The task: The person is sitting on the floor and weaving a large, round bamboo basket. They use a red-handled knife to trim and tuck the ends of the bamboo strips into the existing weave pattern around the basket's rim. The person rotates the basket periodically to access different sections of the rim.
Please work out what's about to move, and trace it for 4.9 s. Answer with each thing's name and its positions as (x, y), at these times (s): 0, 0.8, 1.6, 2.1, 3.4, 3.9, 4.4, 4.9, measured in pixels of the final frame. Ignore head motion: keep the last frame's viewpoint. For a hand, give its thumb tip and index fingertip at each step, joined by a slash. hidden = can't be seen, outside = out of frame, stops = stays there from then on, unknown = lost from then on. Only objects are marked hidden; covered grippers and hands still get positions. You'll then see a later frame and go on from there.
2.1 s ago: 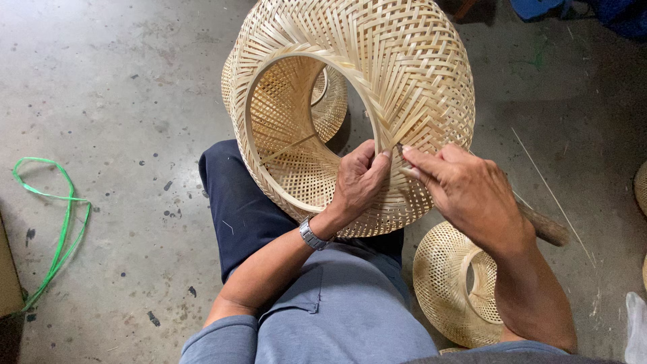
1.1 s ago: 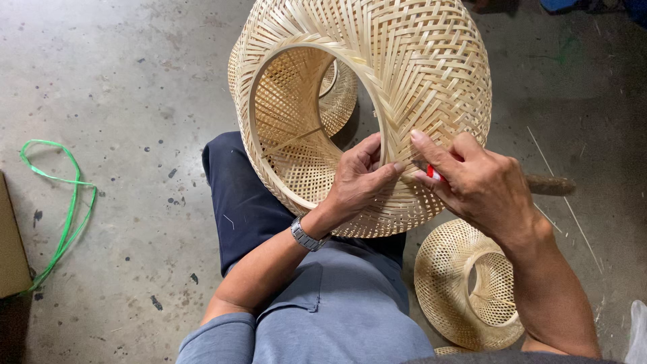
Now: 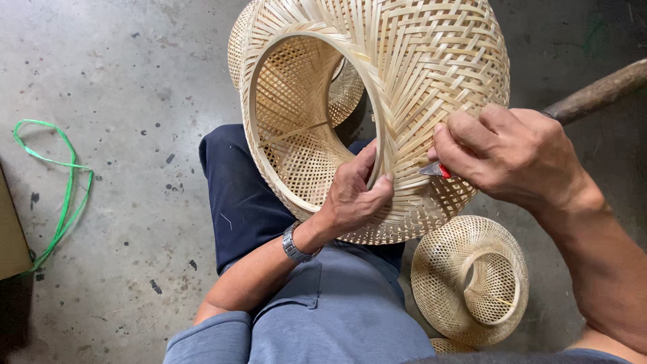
large round woven bamboo basket: (376, 109) (377, 111) (380, 108) (374, 101) (380, 113) (381, 110) (371, 86) (376, 84)
knife with red band and wooden handle: (536, 119) (514, 159) (510, 172) (501, 186) (494, 173) (522, 173) (496, 202) (456, 182)
left hand: (390, 176)/(396, 134) (390, 166)/(400, 145) (396, 168)/(402, 134) (393, 161)/(405, 132) (387, 173)/(385, 127) (397, 148)/(398, 128) (412, 173)/(409, 153) (404, 179)/(393, 156)
right hand: (445, 147)/(443, 129) (433, 183)/(416, 156) (433, 185)/(421, 156) (415, 192)/(415, 156) (422, 183)/(413, 154) (469, 157)/(515, 105) (467, 180)/(500, 140) (393, 153)/(421, 146)

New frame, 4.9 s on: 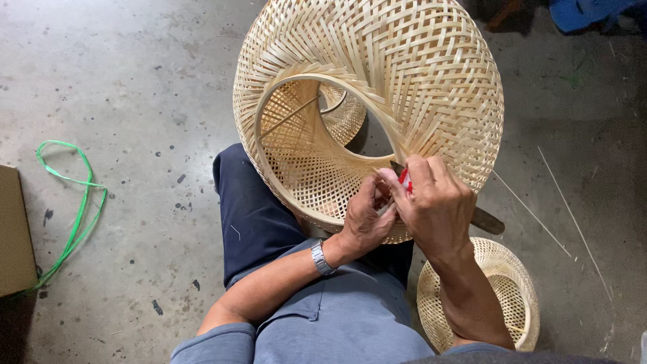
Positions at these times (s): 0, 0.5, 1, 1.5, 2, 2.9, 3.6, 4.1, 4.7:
large round woven bamboo basket: (369, 113) (373, 116) (369, 123) (379, 126) (380, 130) (378, 132) (370, 129) (376, 141) (384, 143)
knife with red band and wooden handle: (446, 198) (450, 206) (448, 236) (445, 252) (498, 212) (540, 141) (525, 144) (507, 189) (506, 254)
left hand: (400, 199)/(389, 177) (341, 118)/(359, 102) (414, 116)/(422, 129) (421, 141)/(412, 163) (431, 162)/(441, 164) (441, 171)/(447, 180) (356, 104)/(376, 111) (374, 105)/(391, 123) (417, 199)/(408, 129)
right hand: (386, 173)/(412, 166) (404, 183)/(419, 181) (406, 207)/(422, 212) (403, 224)/(412, 216) (419, 196)/(441, 153) (468, 133)/(532, 70) (445, 121)/(479, 75) (455, 167)/(492, 139) (509, 223)/(513, 203)

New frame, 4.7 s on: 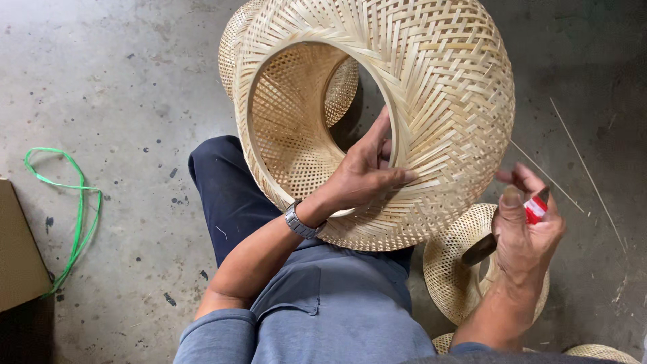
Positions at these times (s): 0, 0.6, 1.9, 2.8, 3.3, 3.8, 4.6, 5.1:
large round woven bamboo basket: (375, 113) (362, 121) (363, 120) (362, 119) (360, 118) stops
knife with red band and wooden handle: (508, 226) (453, 265) (496, 212) (513, 214) (510, 200) (514, 188) (499, 207) (490, 185)
left hand: (412, 175)/(401, 95) (390, 177)/(391, 126) (397, 173)/(403, 149) (398, 173)/(404, 150) (399, 170)/(405, 160) (398, 170)/(402, 168) (395, 165)/(402, 156) (392, 165)/(399, 152)
right hand: (513, 195)/(518, 170) (473, 227)/(453, 224) (415, 189)/(419, 163) (429, 184)/(430, 165) (418, 176)/(413, 157) (415, 172)/(412, 155) (417, 183)/(413, 167) (401, 196)/(400, 151)

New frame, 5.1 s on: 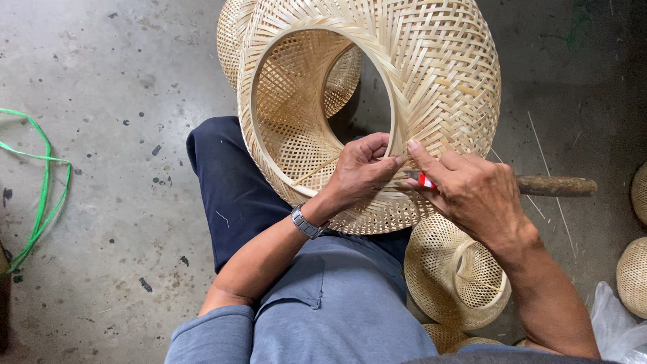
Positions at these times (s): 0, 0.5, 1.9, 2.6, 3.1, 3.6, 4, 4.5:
large round woven bamboo basket: (370, 104) (372, 104) (372, 100) (374, 95) (369, 94) (369, 94) stops
knife with red band and wooden handle: (500, 183) (491, 188) (488, 198) (497, 199) (523, 207) (522, 203) (523, 191) (535, 188)
left hand: (400, 157)/(408, 145) (401, 156)/(409, 146) (396, 158)/(406, 134) (410, 155)/(417, 134) (401, 161)/(405, 115) (407, 145)/(412, 128) stops
right hand: (408, 189)/(412, 144) (420, 189)/(410, 155) (410, 189)/(406, 150) (467, 171)/(468, 131) (467, 181)/(477, 138) (451, 176)/(459, 145) (437, 167)/(441, 134) (442, 155)/(448, 122)

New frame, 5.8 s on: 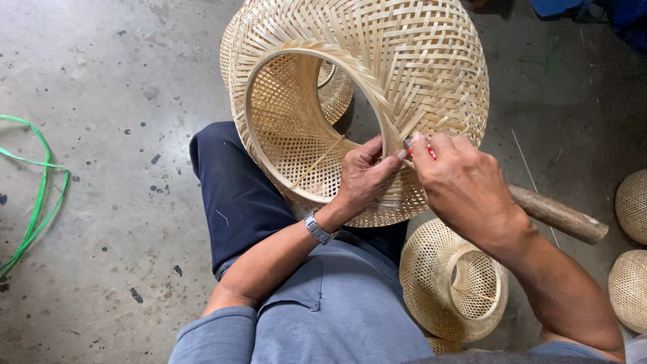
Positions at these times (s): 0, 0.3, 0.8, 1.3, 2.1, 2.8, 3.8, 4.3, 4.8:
knife with red band and wooden handle: (505, 190) (502, 187) (513, 190) (501, 189) (492, 158) (481, 156) (502, 166) (492, 200) (492, 195)
left hand: (402, 155)/(406, 135) (400, 153)/(404, 133) (402, 154)/(407, 137) (393, 148)/(402, 135) (391, 148)/(398, 131) (391, 151)/(393, 117) (396, 161)/(398, 116) stops
right hand: (422, 163)/(422, 139) (412, 159)/(420, 141) (421, 173)/(421, 142) (424, 167)/(425, 137) (410, 166)/(408, 129) (413, 161)/(411, 123) (483, 152)/(493, 118) (421, 179)/(427, 133) (416, 171)/(412, 139)

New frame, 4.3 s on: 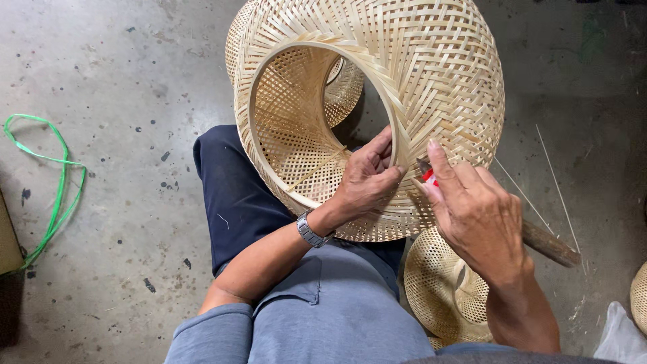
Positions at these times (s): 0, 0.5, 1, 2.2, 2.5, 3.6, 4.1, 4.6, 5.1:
large round woven bamboo basket: (370, 111) (370, 112) (369, 112) (369, 110) (349, 102) (363, 117) (362, 117) stops
knife with red band and wooden handle: (497, 215) (497, 211) (524, 203) (493, 200) (460, 215) (471, 231) (487, 215) (481, 211) (486, 208)
left hand: (403, 168)/(405, 121) (401, 167)/(406, 122) (404, 153)/(410, 127) (372, 97)/(382, 73) (385, 115)/(387, 83) (391, 168)/(382, 126) (393, 173)/(385, 129) stops
right hand: (423, 189)/(431, 142) (418, 181)/(414, 147) (441, 160)/(438, 130) (475, 157)/(484, 135) (454, 171)/(456, 152) (451, 202)/(465, 180) (422, 190)/(432, 161) (419, 187)/(422, 161) (421, 187)/(421, 164)

